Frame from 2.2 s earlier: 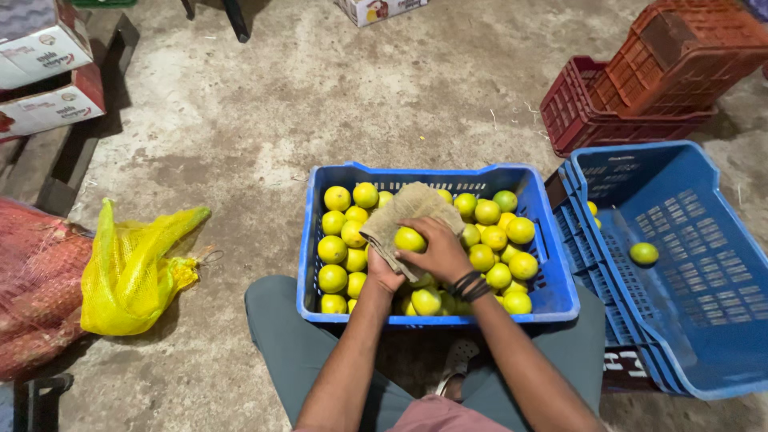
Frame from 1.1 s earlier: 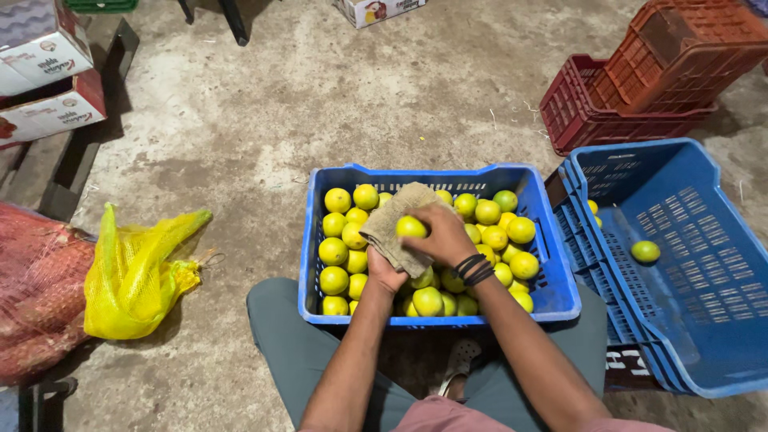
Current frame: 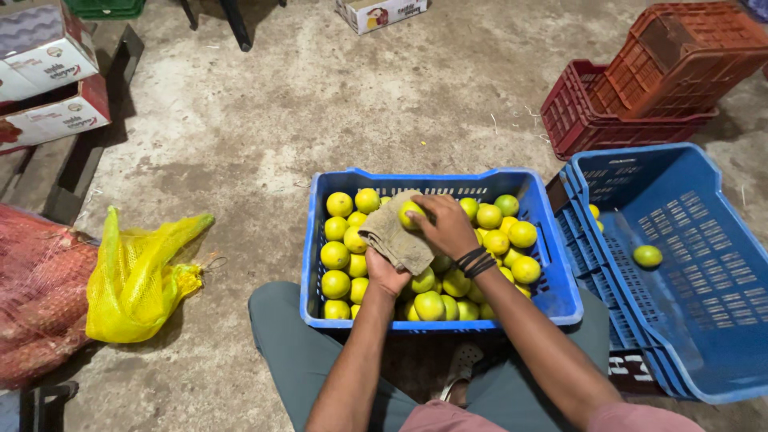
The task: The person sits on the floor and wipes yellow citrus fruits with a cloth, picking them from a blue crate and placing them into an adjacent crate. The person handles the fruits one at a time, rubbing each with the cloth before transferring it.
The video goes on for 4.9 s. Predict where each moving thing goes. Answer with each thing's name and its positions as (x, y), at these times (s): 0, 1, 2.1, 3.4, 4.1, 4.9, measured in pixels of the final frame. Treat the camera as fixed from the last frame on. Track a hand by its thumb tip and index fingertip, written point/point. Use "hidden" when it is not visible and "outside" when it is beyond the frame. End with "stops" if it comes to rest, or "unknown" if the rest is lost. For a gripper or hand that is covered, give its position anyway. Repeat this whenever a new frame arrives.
yellow-green citrus fruit: (412, 215) (424, 228) (416, 238) (419, 237) (412, 234) (413, 228)
right hand: (409, 215)/(414, 196) (415, 241)/(426, 209) (413, 252)/(408, 218) (412, 250)/(412, 226) (415, 255)/(397, 221) (417, 247)/(403, 213)

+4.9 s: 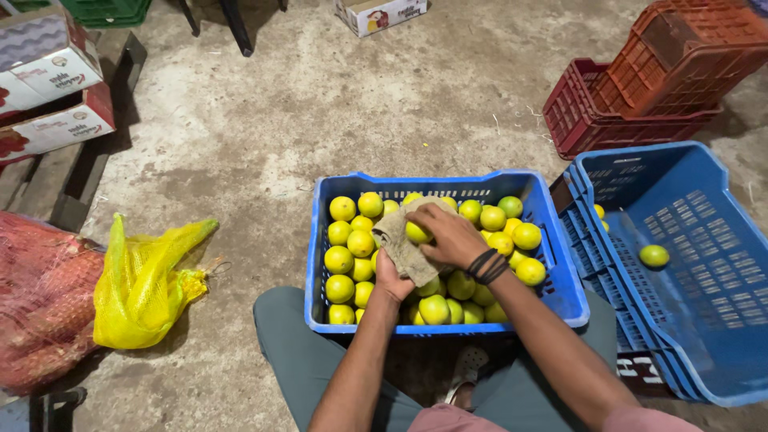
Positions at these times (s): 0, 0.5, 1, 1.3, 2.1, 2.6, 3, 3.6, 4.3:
right hand: (423, 250)/(409, 216) (426, 263)/(415, 228) (421, 257)/(416, 224) (423, 249)/(421, 215) (422, 253)/(420, 224) (418, 248)/(420, 215) (427, 254)/(412, 224) (431, 248)/(431, 216) (619, 259)/(632, 261)

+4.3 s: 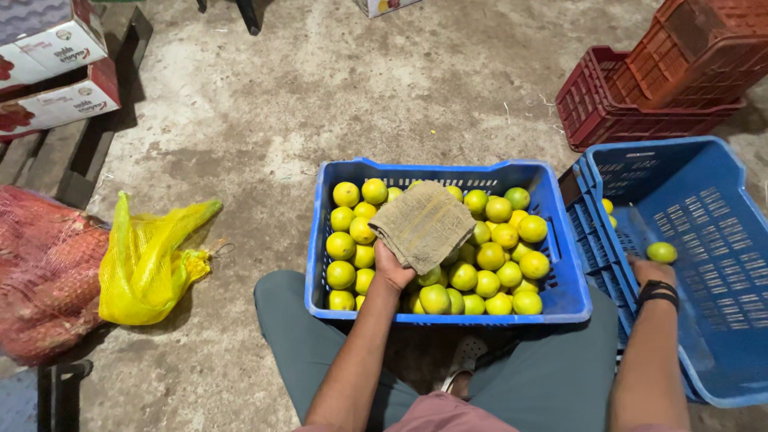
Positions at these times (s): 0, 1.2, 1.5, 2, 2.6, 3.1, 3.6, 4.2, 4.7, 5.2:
beige wiping cloth: (421, 226) (397, 219) (424, 231) (412, 214) (407, 225) (404, 224) (406, 223) (411, 213) (410, 212) (421, 217)
yellow-green citrus fruit: (464, 253) (463, 245) (450, 205) (411, 235) (424, 219) (423, 220) (419, 224) (417, 232) (414, 233) (416, 240)
left hand: (388, 220)/(416, 209) (364, 227)/(388, 207) (390, 222)/(421, 208) (386, 217)/(415, 208) (382, 223)/(408, 208) (382, 224)/(405, 207) (383, 222)/(408, 207) (383, 220)/(407, 205) (381, 219)/(409, 205) (388, 223)/(412, 210)
right hand: (625, 255)/(638, 257) (456, 254)/(447, 236) (451, 216)/(446, 192) (414, 237)/(416, 215) (421, 223)/(429, 199) (422, 221)/(430, 199) (419, 223)/(428, 203) (412, 250)/(412, 212) (413, 251)/(410, 216) (415, 260)/(407, 225)

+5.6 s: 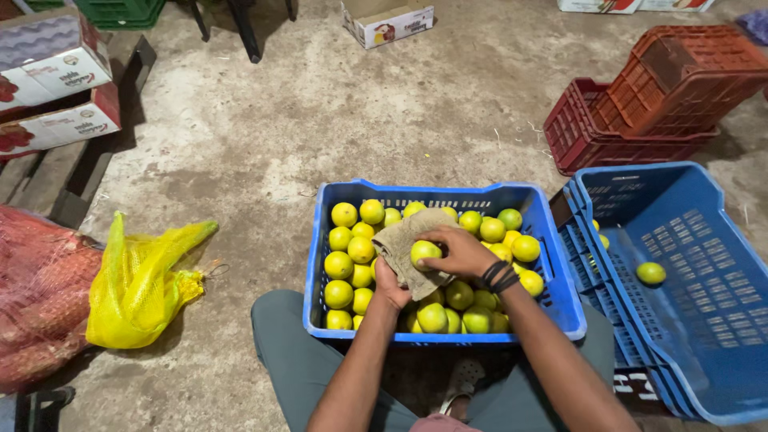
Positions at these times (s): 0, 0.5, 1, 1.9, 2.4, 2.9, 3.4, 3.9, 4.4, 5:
yellow-green citrus fruit: (425, 254) (422, 253) (422, 249) (422, 244) (427, 252) (429, 251) (428, 250) (421, 245) (426, 248) (434, 239)
right hand: (421, 263)/(415, 236) (418, 266)/(410, 235) (426, 264)/(415, 229) (414, 260)/(414, 226) (424, 267)/(416, 237) (431, 266)/(422, 238) (428, 267)/(417, 236) (419, 262)/(412, 232) (425, 264)/(423, 232) (431, 260)/(428, 223)

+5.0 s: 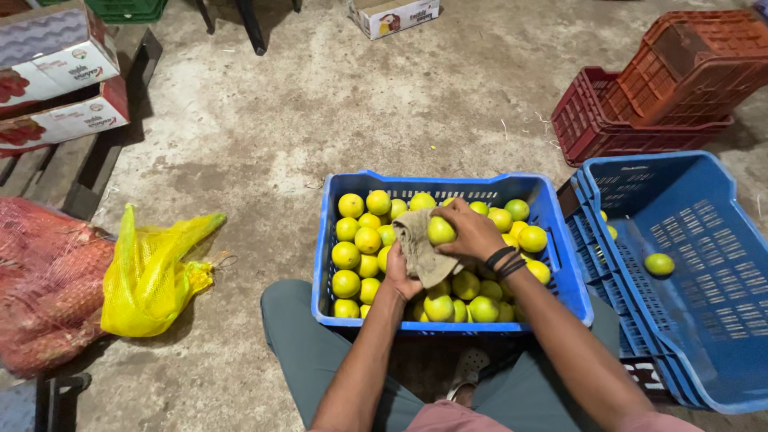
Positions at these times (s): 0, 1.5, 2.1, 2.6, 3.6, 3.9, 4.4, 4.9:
yellow-green citrus fruit: (440, 230) (432, 242) (428, 237) (431, 238) (435, 247) (435, 237) (436, 233) (592, 209)
right hand: (437, 251)/(434, 214) (433, 262)/(423, 228) (426, 252)/(430, 215) (435, 255)/(427, 221) (438, 266)/(427, 231) (436, 258)/(424, 224) (431, 255)/(425, 221) (576, 222)/(602, 198)

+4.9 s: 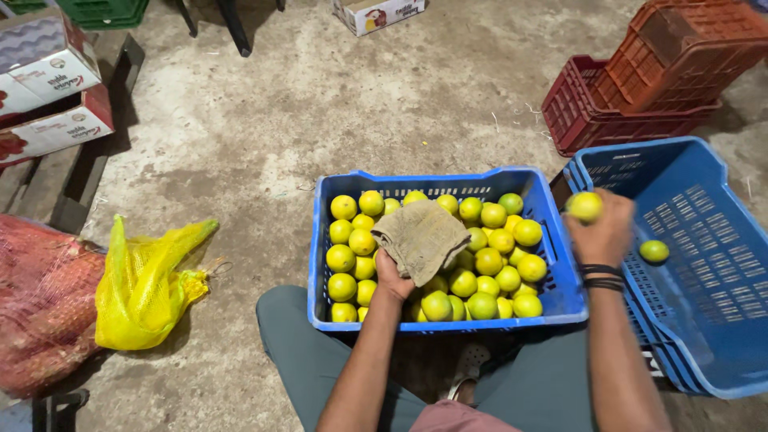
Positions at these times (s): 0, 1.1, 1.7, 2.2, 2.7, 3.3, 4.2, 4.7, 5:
beige wiping cloth: (420, 239) (417, 235) (409, 235) (408, 229) (409, 230) (405, 228) (409, 223) (406, 233) (412, 234)
yellow-green citrus fruit: (584, 206) hidden hidden (703, 352) stops
yellow citrus fruit: (488, 260) (487, 258) (422, 236) (413, 239) (417, 251) (412, 242) (402, 264) (424, 221) (429, 239)
right hand: (569, 218)/(595, 193) (484, 271)/(477, 246) (423, 256)/(419, 225) (421, 241)/(417, 222) (419, 256)/(416, 233) (416, 252)/(413, 231) (407, 264)/(402, 244) (417, 231)/(428, 207) (427, 248)/(428, 221)

